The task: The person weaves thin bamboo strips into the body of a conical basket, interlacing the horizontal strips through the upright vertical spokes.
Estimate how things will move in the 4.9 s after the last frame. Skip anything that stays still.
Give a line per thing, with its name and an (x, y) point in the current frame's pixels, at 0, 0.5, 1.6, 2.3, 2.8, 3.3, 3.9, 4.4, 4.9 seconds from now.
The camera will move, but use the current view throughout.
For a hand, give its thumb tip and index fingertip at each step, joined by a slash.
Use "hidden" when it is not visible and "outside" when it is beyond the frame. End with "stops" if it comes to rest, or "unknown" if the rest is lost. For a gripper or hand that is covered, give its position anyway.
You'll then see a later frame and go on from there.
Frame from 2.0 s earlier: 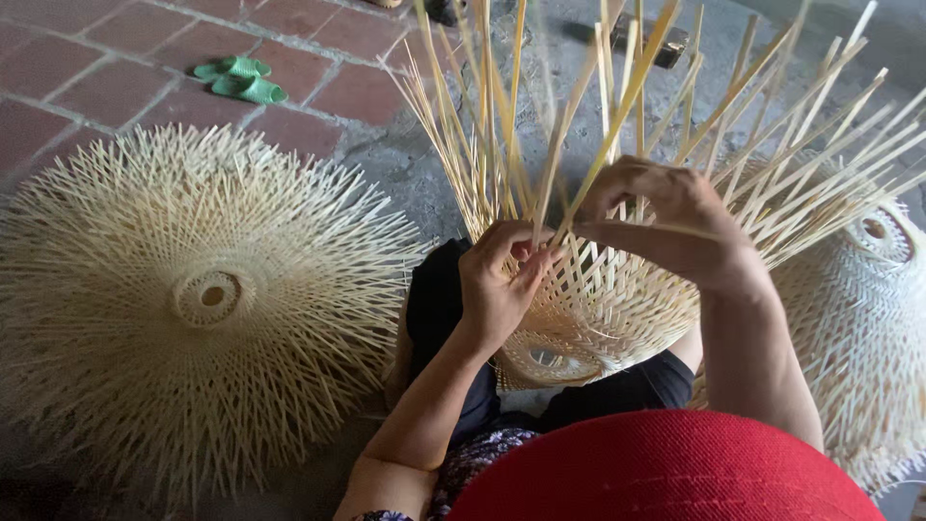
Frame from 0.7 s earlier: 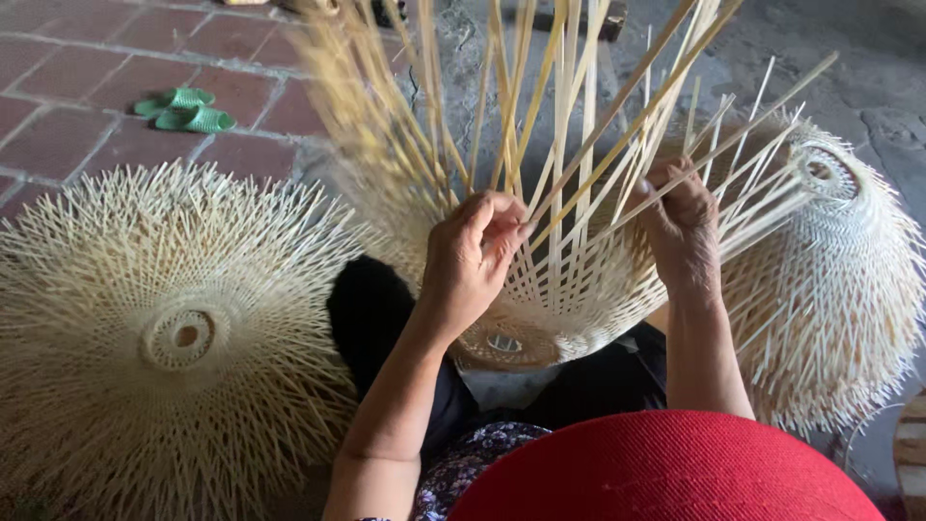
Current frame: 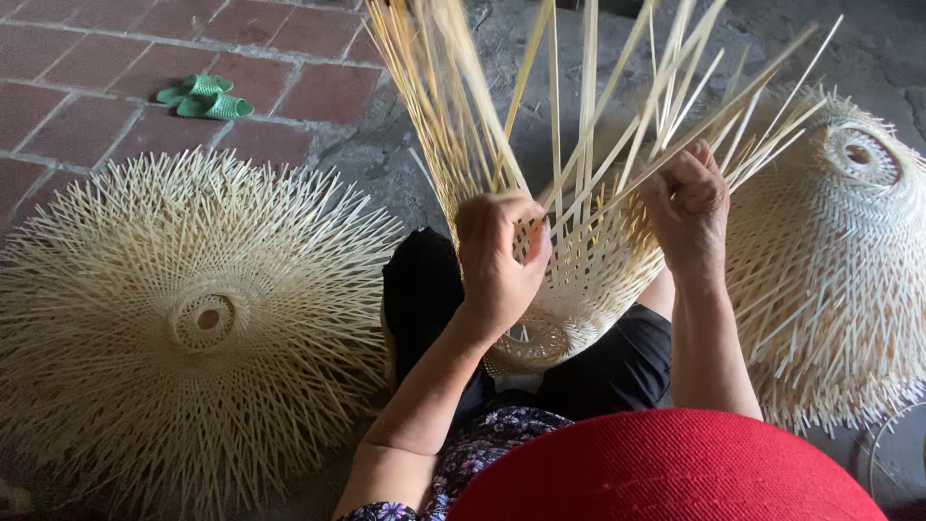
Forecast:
left hand: (544, 224)/(534, 209) (573, 222)/(559, 197) (578, 236)/(563, 218) (564, 241)/(566, 230) (566, 237)/(567, 230) (561, 234)/(557, 224) (548, 228)/(561, 207) (543, 232)/(539, 223) (541, 220)/(529, 211)
right hand: (644, 165)/(644, 174) (630, 181)/(633, 177) (627, 219)/(634, 211) (594, 162)/(608, 155) (592, 176)/(609, 166) (582, 198)/(587, 194) (583, 160)/(590, 137) (549, 185)/(554, 155) (612, 220)/(621, 191)

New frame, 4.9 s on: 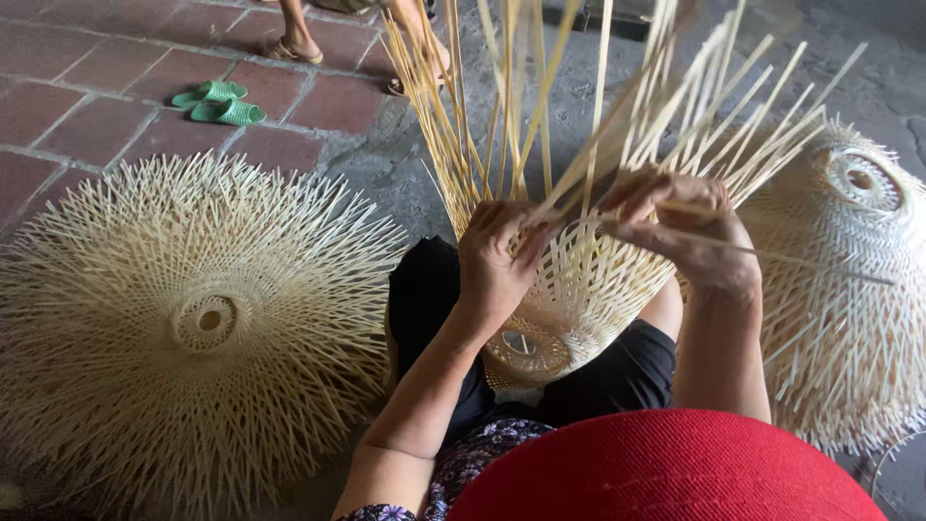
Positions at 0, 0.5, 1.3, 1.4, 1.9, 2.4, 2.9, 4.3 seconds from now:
partly woven bamboo basket: (567, 263) (574, 267) (561, 269) (561, 272) (560, 264) (561, 261) (547, 260) (590, 262)
left hand: (553, 227)/(543, 217) (555, 231)/(552, 223) (548, 236)/(545, 230) (550, 237)/(548, 233) (546, 222)/(540, 221) (558, 210)/(539, 211) (485, 197)/(475, 197) (600, 234)/(593, 202)
right hand: (628, 227)/(638, 199) (594, 167)/(609, 148) (560, 183)/(580, 152) (556, 183)/(571, 159) (587, 192)/(592, 173) (579, 165)/(598, 172) (604, 167)/(622, 182) (666, 162)/(660, 168)

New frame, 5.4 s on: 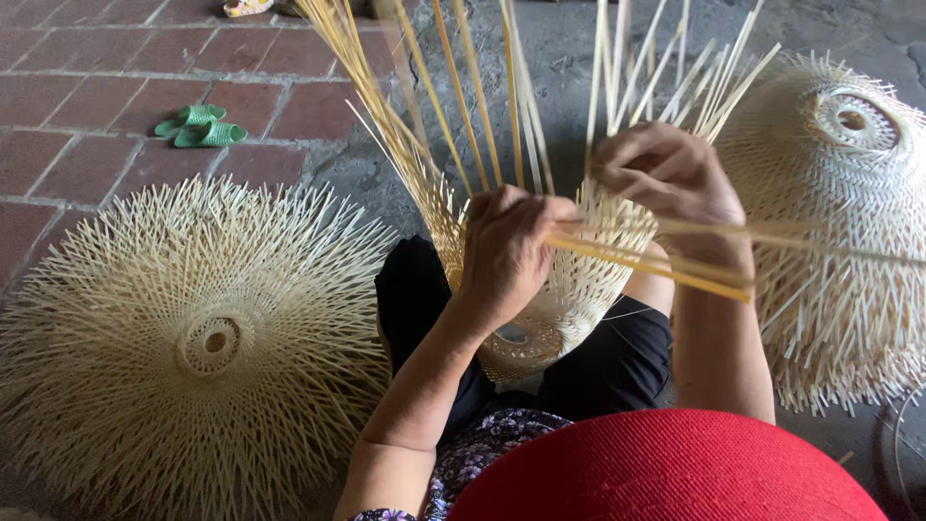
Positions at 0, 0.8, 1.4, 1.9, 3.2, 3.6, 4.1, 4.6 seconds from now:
partly woven bamboo basket: (558, 260) (559, 257) (547, 257) (547, 255) (541, 258) (533, 259) (537, 257) (535, 250)
left hand: (560, 226)/(572, 216) (561, 230)/(556, 219) (553, 222)/(536, 208) (548, 227)/(539, 207) (547, 226)/(524, 199) (531, 224)/(530, 211) (526, 217)/(529, 223) (509, 219)/(495, 199)
right hand: (608, 182)/(611, 178) (578, 148)/(589, 145) (588, 188)/(597, 178) (575, 148)/(611, 131) (558, 146)/(574, 124) (558, 150)/(562, 152) (527, 180)/(540, 167) (554, 148)/(564, 147)

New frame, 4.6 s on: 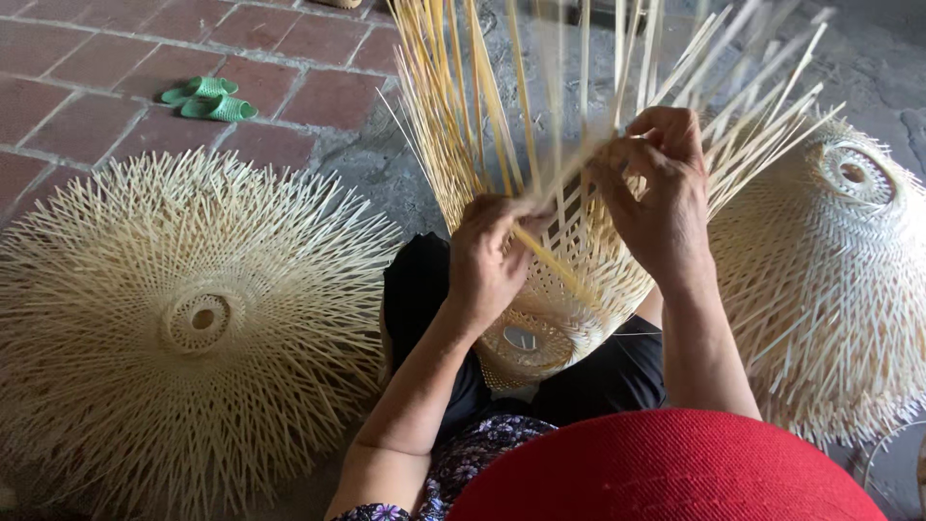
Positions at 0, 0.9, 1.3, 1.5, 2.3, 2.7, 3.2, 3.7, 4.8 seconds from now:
left hand: (541, 226)/(532, 204) (568, 215)/(559, 201) (574, 229)/(566, 225) (560, 248)/(553, 248) (562, 260)/(559, 254) (591, 278)/(586, 249) (582, 272)/(583, 255) (564, 263)/(583, 258) (563, 281)/(573, 268)
right hand: (594, 162)/(604, 163) (686, 172)/(675, 174) (699, 191)/(700, 190) (669, 207)/(671, 201) (622, 209)/(625, 202) (600, 245)/(607, 218) (668, 229)/(653, 207) (596, 230)/(600, 221) (591, 223)/(580, 206)

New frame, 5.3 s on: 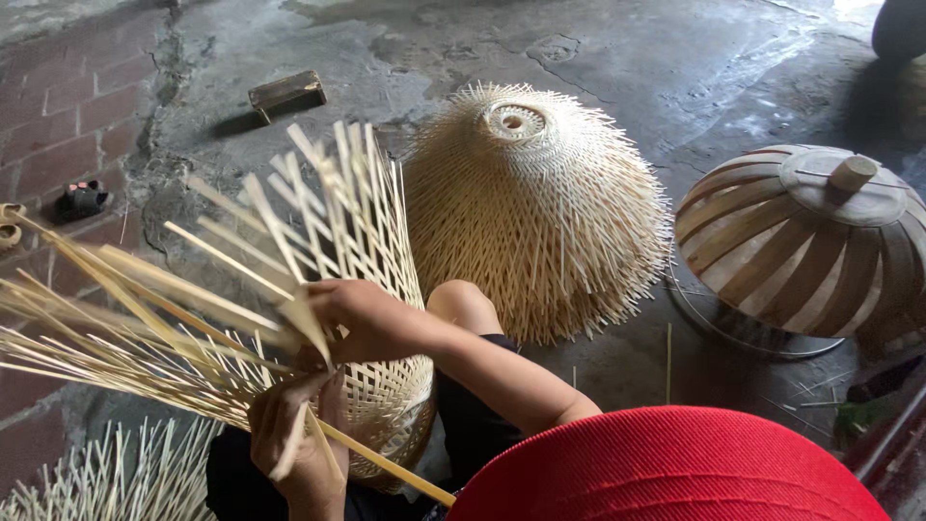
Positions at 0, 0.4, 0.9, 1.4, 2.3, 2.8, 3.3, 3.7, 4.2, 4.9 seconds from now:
partly woven bamboo basket: (340, 369) (351, 368) (346, 335) (334, 360) (337, 369) (336, 360) (394, 300) (313, 295) (289, 288) (277, 294)
left hand: (335, 378)/(318, 375) (331, 376)/(312, 374) (342, 367)/(329, 365) (347, 362)/(335, 364) (296, 374)/(232, 366) (318, 371)/(296, 359) (337, 330)/(305, 321) (253, 332)/(217, 328) (212, 326)/(176, 323) (125, 351)/(82, 352)
right hand: (311, 354)/(299, 335) (337, 333)/(321, 315) (334, 301)/(324, 291) (310, 342)/(317, 329) (341, 293)/(339, 291) (343, 273)/(339, 272) (278, 281)/(271, 273) (176, 327)/(161, 315) (140, 353)/(116, 336) (87, 368)/(43, 343)

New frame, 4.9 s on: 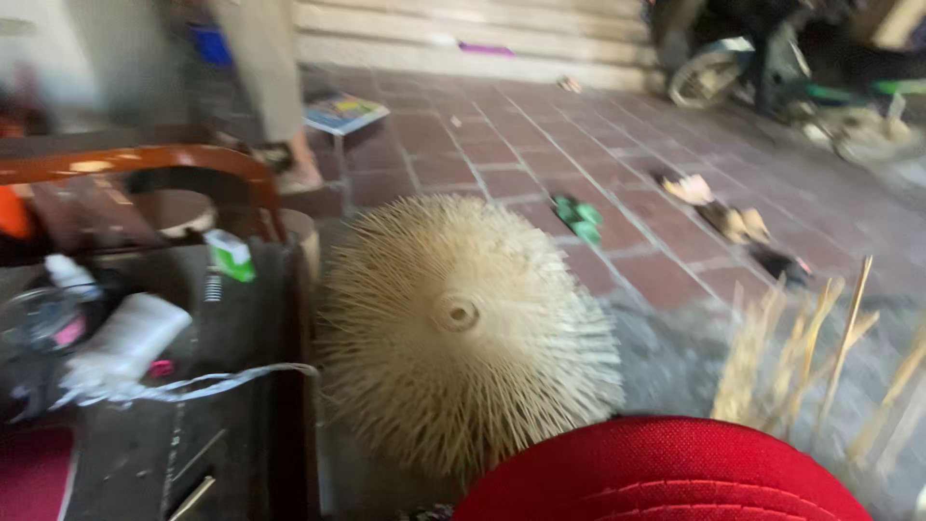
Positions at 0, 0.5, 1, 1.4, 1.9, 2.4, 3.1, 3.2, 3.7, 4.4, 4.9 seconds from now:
partly woven bamboo basket: (810, 427) (718, 391) (743, 470) (740, 467) (742, 477) (746, 481) (739, 472) (743, 473) (739, 477) (743, 478) (727, 473)
left hand: (721, 323)/(723, 303) (714, 387)/(724, 375) (730, 474)/(742, 442) (727, 475)/(744, 444) (738, 464)/(737, 446) (735, 455)/(743, 452) (737, 461)/(737, 440) (736, 459)/(740, 436) (727, 459)/(726, 446) (734, 451)/(727, 438) (686, 389)/(683, 381)
right hand: (709, 307)/(722, 282) (789, 357)/(810, 330) (778, 442)/(797, 422) (749, 432)/(765, 407) (801, 473)/(798, 457) (784, 429)/(800, 432) (788, 437)/(808, 422) (798, 427)/(831, 411) (789, 424)/(798, 427) (779, 434)/(790, 423) (782, 404)/(789, 394)

